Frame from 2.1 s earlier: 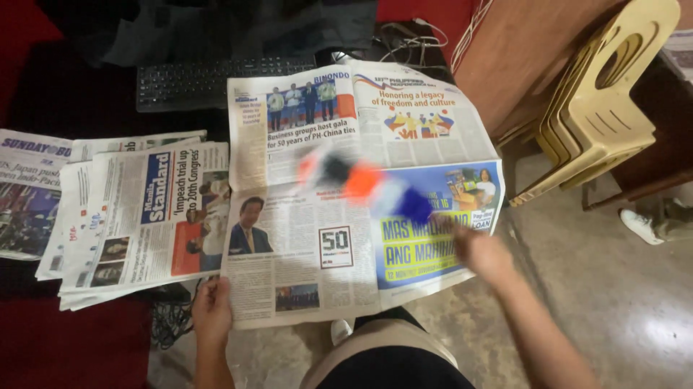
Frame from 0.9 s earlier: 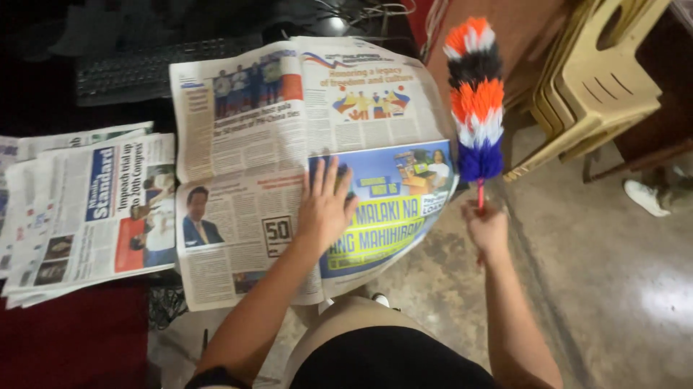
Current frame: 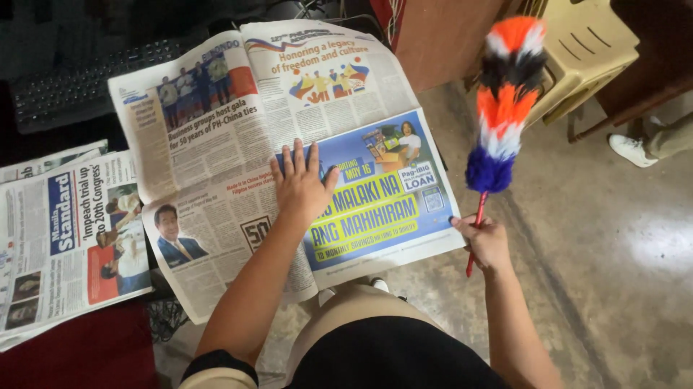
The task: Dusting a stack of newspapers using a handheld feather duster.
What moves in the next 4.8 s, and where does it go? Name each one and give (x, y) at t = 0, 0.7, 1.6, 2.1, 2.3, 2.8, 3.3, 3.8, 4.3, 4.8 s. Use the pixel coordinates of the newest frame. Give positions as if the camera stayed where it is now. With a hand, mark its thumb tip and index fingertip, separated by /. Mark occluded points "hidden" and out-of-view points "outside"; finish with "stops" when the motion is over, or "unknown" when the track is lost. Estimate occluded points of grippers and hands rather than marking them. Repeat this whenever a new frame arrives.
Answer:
multicolored feather duster: (500, 132) (478, 127) (490, 108) (464, 121) (454, 125) (474, 125) (494, 134) (501, 126) (391, 138) (380, 138)
newspaper headlined 'House asks Senate': (284, 160) (280, 145) (278, 141) (273, 141) (271, 141) (268, 142) (273, 143) (278, 142) (274, 153) (271, 145)
left hand: (337, 166)/(313, 145) (352, 159)/(343, 147) (435, 220)/(439, 215) (419, 207)/(420, 201) (414, 202)/(411, 190) (417, 205)/(408, 194) (412, 183)/(413, 190) (360, 159)/(365, 156) (191, 224)/(219, 188) (142, 327)/(146, 319)
right hand: (451, 219)/(457, 225) (452, 226)/(458, 219) (469, 203)/(468, 214) (498, 198)/(495, 207) (493, 202)/(486, 209) (506, 208)/(490, 217) (513, 217)/(495, 226) (497, 219)/(474, 224) (423, 212)/(411, 218) (416, 212)/(403, 217)

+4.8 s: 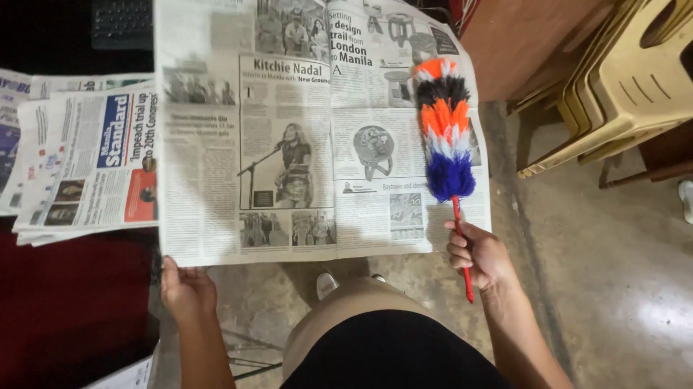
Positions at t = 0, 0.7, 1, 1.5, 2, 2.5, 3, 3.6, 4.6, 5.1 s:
multicolored feather duster: (447, 140) (439, 85) (381, 59) (510, 93) (530, 172) (573, 155) (547, 115) (404, 112) (343, 91) (409, 97)
newspaper headlined 'House asks Senate': (330, 119) (334, 133) (335, 131) (332, 133) (335, 129) (332, 124) (296, 140) (247, 145) (222, 192) (235, 101)
left hand: (165, 258)/(170, 252) (192, 250)/(197, 251) (192, 257)/(201, 250) (188, 260)/(188, 256) (400, 252)/(391, 253) (434, 239)/(435, 233) (274, 210)/(277, 203) (201, 264)/(210, 260) (196, 267)/(192, 263) (346, 159)/(323, 107)
right hand: (461, 223)/(446, 224) (467, 173)/(463, 154) (422, 130)/(427, 108) (523, 168)/(521, 158) (482, 210)/(461, 212) (521, 211)/(497, 217) (497, 193)/(484, 207) (439, 195)/(434, 205) (429, 133)/(427, 134) (461, 173)/(454, 173)

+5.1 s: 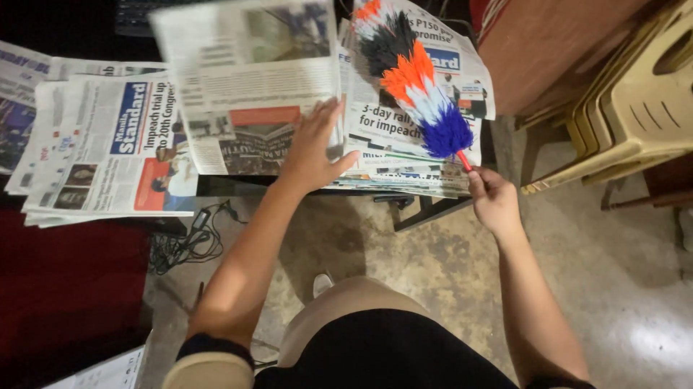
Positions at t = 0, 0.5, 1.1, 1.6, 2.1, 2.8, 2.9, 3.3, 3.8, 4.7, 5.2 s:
multicolored feather duster: (424, 99) (471, 108) (485, 121) (495, 117) (537, 141) (578, 195) (580, 194) (563, 188) (549, 191) (528, 157) (523, 184)
newspaper headlined 'House asks Senate': (258, 92) (273, 114) (122, 83) (110, 148) (128, 138) stops
newspaper headlined 'Senate eyes P150 pay hike': (439, 76) (439, 76) (439, 76) (439, 76) (422, 83) (427, 89) (430, 89) (418, 102) (413, 105) (410, 120) (408, 122)
left hand: (361, 157)/(341, 104) (344, 147)/(332, 135) (56, 145)/(62, 134) (179, 185)/(185, 182) (343, 130)/(348, 123) (358, 109)/(371, 99) (357, 105)/(360, 105) (325, 146)/(334, 133) (346, 137)/(361, 129) (337, 140)/(324, 117) (348, 124)/(324, 103)
right hand: (473, 178)/(465, 178) (502, 194)/(492, 199) (511, 208)/(501, 204) (512, 211)/(503, 205) (534, 235)/(525, 228) (565, 287)/(554, 279) (564, 287)/(553, 278) (554, 281)/(544, 273) (546, 279)/(534, 270) (542, 238)/(542, 238) (536, 267)/(534, 262)

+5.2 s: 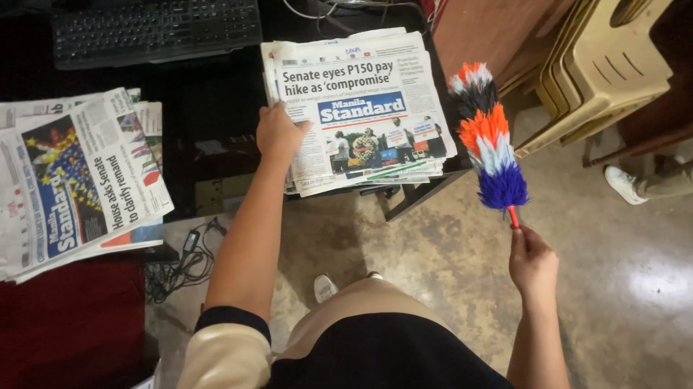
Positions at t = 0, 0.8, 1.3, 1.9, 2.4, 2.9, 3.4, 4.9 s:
multicolored feather duster: (493, 153) (504, 150) (498, 153) (497, 158) (493, 160) (493, 155) (498, 164) (418, 187)
left hand: (310, 125)/(283, 107) (292, 119)/(286, 113) (291, 121)/(285, 112) (290, 115)/(286, 93) (293, 115)/(298, 104) (311, 97)/(309, 88) (310, 155)/(287, 136) (312, 93)/(300, 68)
right hand: (518, 233)/(516, 228) (528, 235)/(529, 231) (526, 236)/(528, 234) (525, 241)/(527, 238) (523, 240)/(525, 237) (521, 238)/(522, 234) (526, 244)/(526, 241) (460, 263)/(459, 257)

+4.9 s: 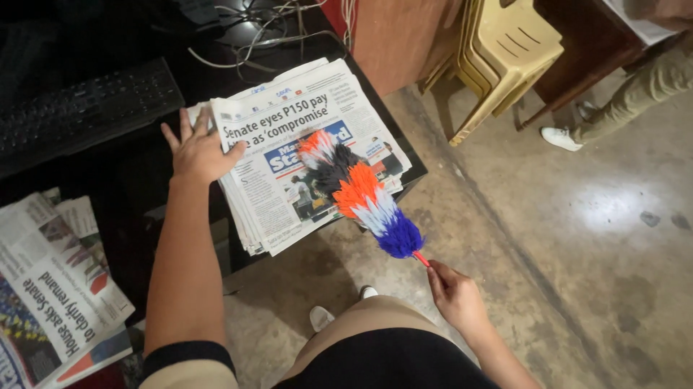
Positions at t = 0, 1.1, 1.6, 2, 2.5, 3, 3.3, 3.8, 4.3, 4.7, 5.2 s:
multicolored feather duster: (375, 210) (371, 217) (369, 214) (367, 217) (444, 161) (466, 153) (401, 187) (424, 181) (385, 201) (381, 207) (397, 174)
newspaper headlined 'Senate eyes P150 pay hike': (305, 153) (305, 163) (307, 164) (312, 167) (307, 152) (251, 140) (289, 138) (282, 152) (293, 158) (296, 176) (291, 161)
left hand: (246, 142)/(227, 119) (248, 177)/(207, 147) (254, 197)/(249, 197) (283, 238)/(268, 227) (248, 219)/(248, 217) (136, 146)/(134, 137) (204, 144)/(208, 149) (238, 164)/(210, 157) (227, 167)/(222, 153) (266, 174)/(244, 154) (290, 177)/(263, 155)
right hand: (433, 274)/(430, 268) (425, 278)/(422, 270) (423, 276)/(417, 269) (421, 276)/(416, 271) (478, 246)/(472, 250) (488, 248)/(478, 249) (456, 253)/(453, 251) (481, 254)/(477, 249) (455, 265)/(451, 258) (450, 271)/(445, 251) (450, 246)/(437, 226)

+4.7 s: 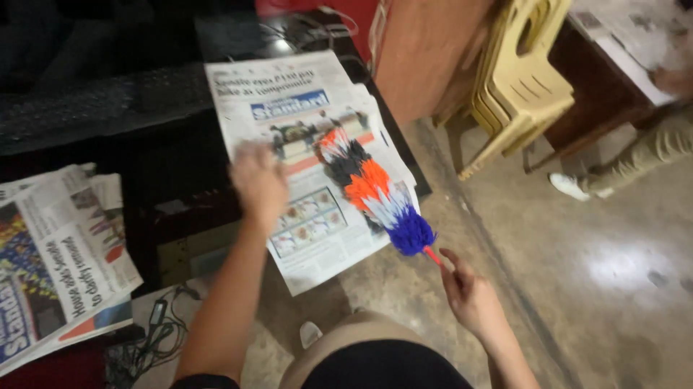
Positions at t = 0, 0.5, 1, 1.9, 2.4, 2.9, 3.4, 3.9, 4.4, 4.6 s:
multicolored feather duster: (386, 205) (403, 176) (392, 159) (347, 101) (343, 169) (338, 197) (346, 206) (353, 205) (356, 190) (349, 188)
newspaper headlined 'Senate eyes P150 pay hike': (309, 168) (305, 154) (311, 163) (311, 163) (311, 163) (321, 156) (325, 165) (334, 159) (326, 132) (310, 112)
left hand: (280, 165)/(262, 144) (302, 170)/(279, 149) (311, 186)/(291, 163) (315, 191)/(287, 169) (254, 168)/(247, 150) (269, 158)/(242, 135) (253, 155)/(251, 150) (263, 144)/(256, 142) (255, 105)/(247, 101) (226, 72)/(220, 73)
right hand: (446, 271)/(443, 252) (449, 249)/(437, 228) (443, 246)/(434, 241) (376, 174)/(368, 152) (404, 238)/(390, 215) (394, 278)/(385, 252) (403, 284)/(392, 257) (408, 285)/(398, 260) (418, 280)/(406, 254) (415, 277)/(401, 254)

